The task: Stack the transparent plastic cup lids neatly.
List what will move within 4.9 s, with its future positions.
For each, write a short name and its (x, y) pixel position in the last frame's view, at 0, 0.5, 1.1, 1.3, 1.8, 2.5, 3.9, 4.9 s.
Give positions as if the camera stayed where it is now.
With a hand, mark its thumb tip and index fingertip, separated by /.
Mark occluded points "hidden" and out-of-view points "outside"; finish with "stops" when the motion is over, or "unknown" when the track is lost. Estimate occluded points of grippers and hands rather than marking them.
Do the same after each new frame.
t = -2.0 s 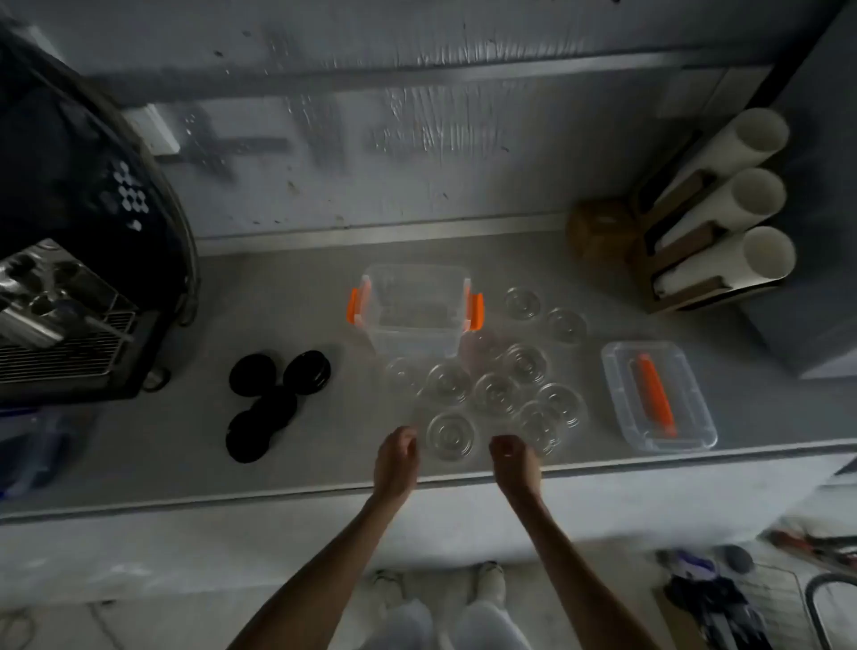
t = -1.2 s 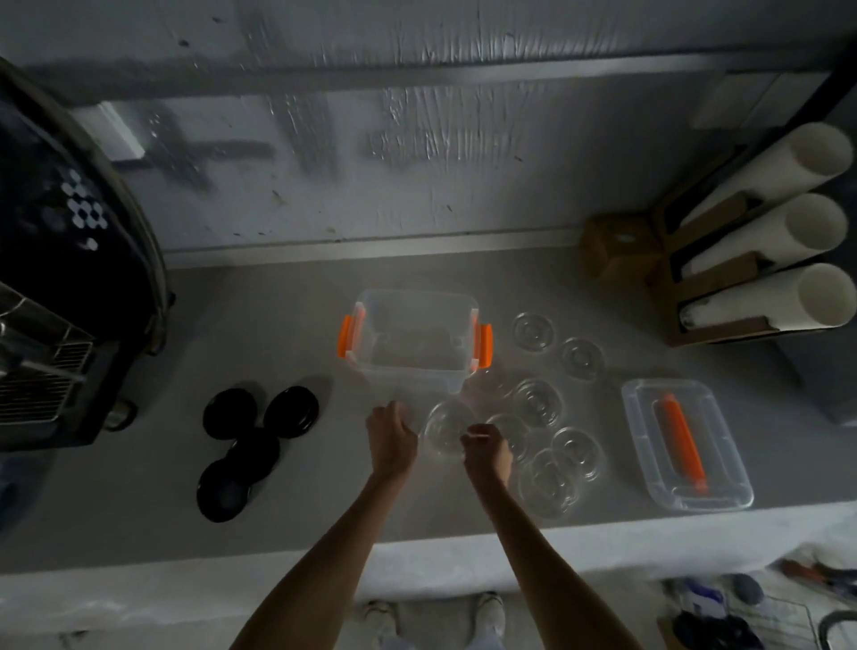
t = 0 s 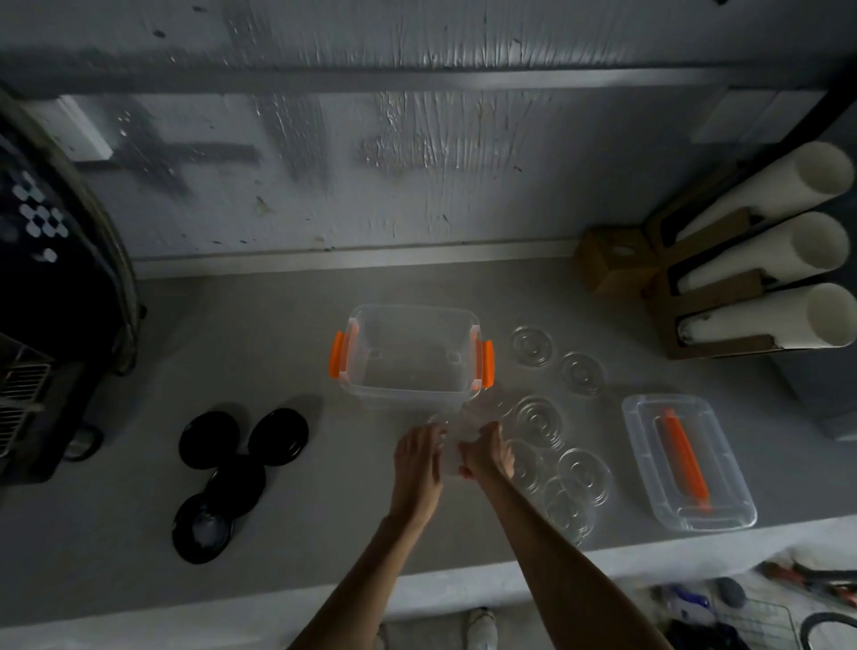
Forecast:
clear plastic cup lid: (457, 445) (443, 440) (425, 448) (429, 460) (419, 475) (510, 451) (565, 514) (444, 502)
left hand: (437, 451)/(443, 435) (437, 460)/(441, 444) (420, 457)/(417, 432) (412, 475)/(423, 446) (419, 483)/(413, 462) (511, 450)/(494, 426) (559, 512)/(523, 476) (462, 519)/(432, 459)
right hand: (462, 442)/(480, 435) (459, 443)/(465, 439) (457, 457)/(445, 424) (450, 479)/(441, 439) (435, 489)/(431, 471) (582, 475)/(610, 456) (573, 488)/(576, 472) (460, 528)/(466, 465)

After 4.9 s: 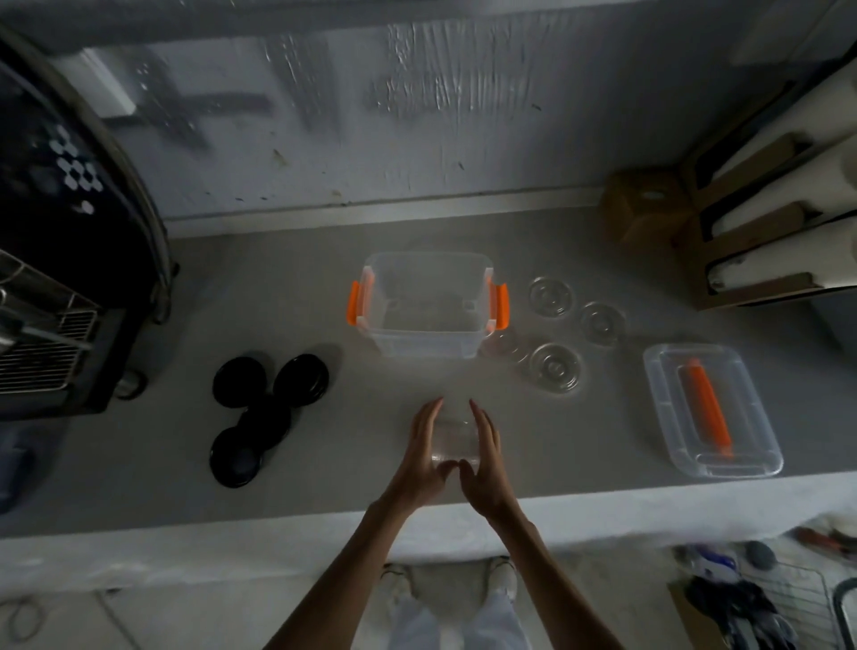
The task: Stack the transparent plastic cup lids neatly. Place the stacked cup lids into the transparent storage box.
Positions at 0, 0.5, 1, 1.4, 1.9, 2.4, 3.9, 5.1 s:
clear storage box with orange latches: (428, 304) (428, 304) (428, 304) (428, 304) (428, 304) (428, 304) (456, 408) (461, 416)
clear plastic cup lid: (454, 437) (450, 435) (451, 438) (453, 448) (453, 451) (463, 427) (465, 393) (425, 430)
left hand: (471, 453)/(443, 399) (454, 441)/(438, 417) (456, 451)/(434, 415) (453, 456)/(439, 432) (450, 463)/(435, 433) (454, 434)/(458, 421) (393, 445)/(374, 397) (390, 441)/(370, 399)
right hand: (471, 465)/(477, 406) (465, 450)/(468, 421) (464, 462)/(468, 417) (472, 467)/(467, 428) (469, 469)/(468, 435) (485, 438)/(483, 418) (469, 392)/(478, 375) (437, 415)/(453, 429)

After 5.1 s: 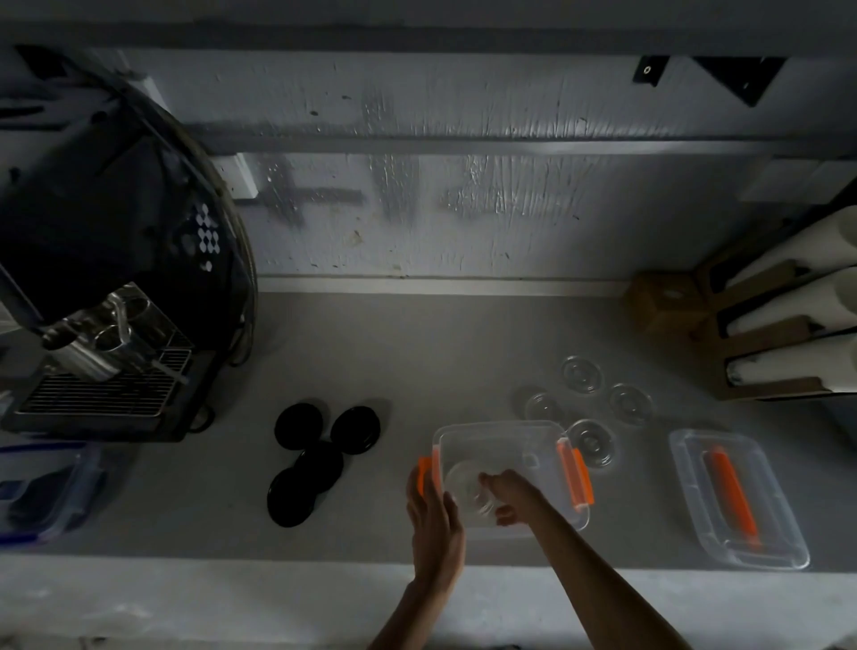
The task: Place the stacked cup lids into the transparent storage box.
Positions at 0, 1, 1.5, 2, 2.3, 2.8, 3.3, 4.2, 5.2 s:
clear plastic cup lid: (589, 442) (592, 443) (589, 441) (628, 401) (631, 403) (625, 401) (614, 408) (645, 431) (690, 431)
clear plastic cup lid: (540, 407) (541, 410) (534, 418) (541, 407) (587, 371) (585, 381) (606, 391) hidden hidden
left hand: (446, 494)/(432, 452) (556, 383)/(553, 373) (550, 414)/(522, 373) (545, 401)/(532, 387) (590, 361)/(582, 359) (584, 372)/(568, 364) (611, 388)/(624, 388) (632, 410)/(634, 385) (622, 430)/(635, 402)
right hand: (482, 475)/(494, 490) (600, 435)/(622, 424) (598, 437)/(609, 428) (640, 393)/(652, 391) (639, 394)/(653, 391) (643, 393)/(656, 390) (634, 407)/(636, 408) (675, 432)/(669, 419) (707, 448)/(700, 441)

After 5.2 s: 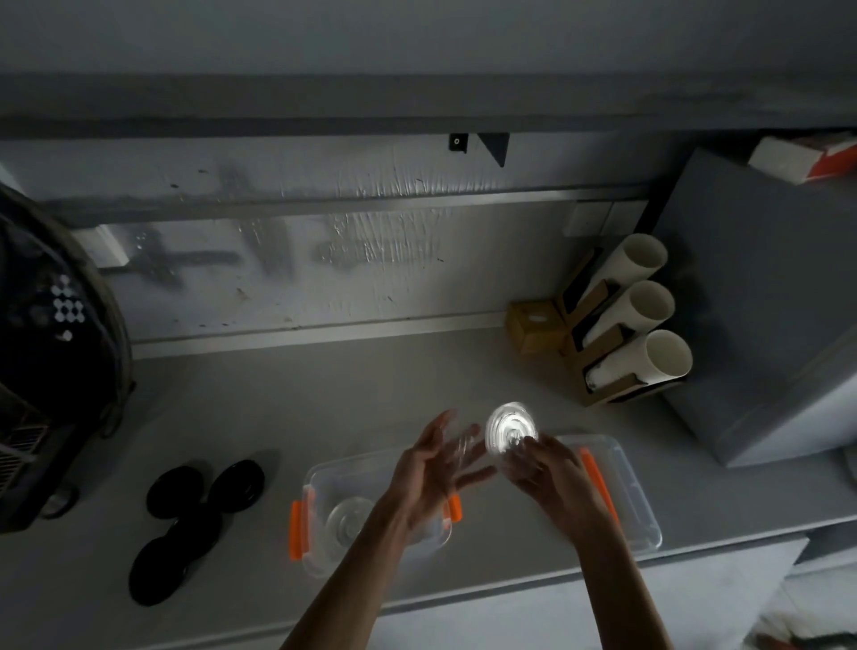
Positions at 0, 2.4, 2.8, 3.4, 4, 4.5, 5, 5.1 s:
clear plastic cup lid: (512, 432) (524, 531) (521, 536) (534, 534) (372, 504) (347, 518) (345, 524) (345, 524)
left hand: (452, 439)/(462, 412) (515, 542)/(515, 520) (511, 551)/(510, 521) (524, 552)/(511, 527) (318, 521)/(293, 486) (320, 552)/(296, 493) stops

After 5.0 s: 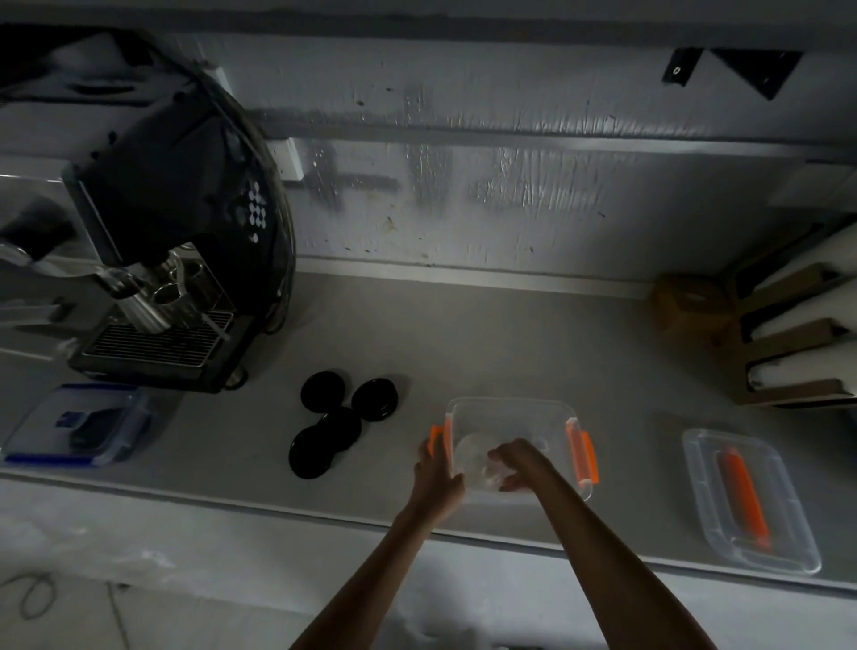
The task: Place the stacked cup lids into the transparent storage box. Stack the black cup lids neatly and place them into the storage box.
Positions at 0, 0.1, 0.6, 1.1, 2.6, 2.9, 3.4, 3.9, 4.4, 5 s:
black cup lid: (375, 398) (375, 398) (375, 398) (375, 398) (390, 394) (381, 372) (378, 400) (388, 450) (383, 469) (386, 477)
black cup lid: (323, 391) (323, 391) (323, 391) (323, 391) (318, 385) (347, 370) (369, 400) hidden hidden hidden
left hand: (466, 472)/(447, 417) (465, 471)/(446, 418) (456, 456)/(433, 429) (326, 445)/(320, 434) (304, 385)/(294, 372) (331, 369)/(342, 356) (366, 393)/(362, 380) (367, 455)/(391, 436) (376, 469)/(382, 451) (377, 483)/(386, 456)
right hand: (495, 455)/(498, 455) (492, 457)/(500, 461) (499, 443)/(505, 447) (415, 400)/(415, 413) (390, 398)/(405, 394) (376, 376)/(385, 369) (382, 407)/(388, 390) (399, 455)/(404, 444) (392, 477)/(391, 468) (388, 485)/(389, 479)

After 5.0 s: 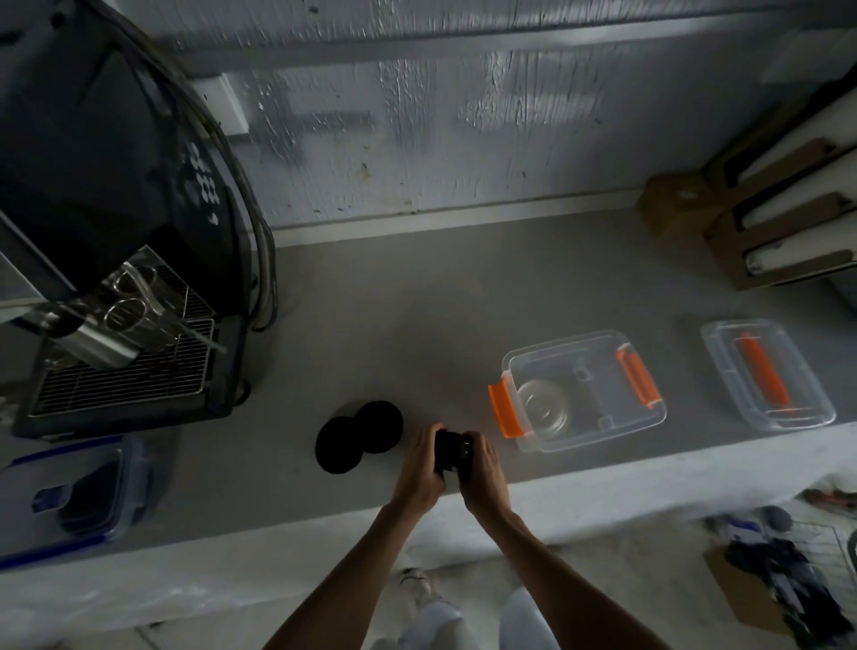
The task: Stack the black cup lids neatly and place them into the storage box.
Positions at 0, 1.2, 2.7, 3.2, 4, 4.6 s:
black cup lid: (454, 452) (649, 389) hidden (603, 388) (595, 403) (590, 400)
left hand: (446, 460)/(447, 430) (637, 383)/(640, 366) unknown
right hand: (458, 458)/(458, 453) (650, 364)/(643, 375) unknown

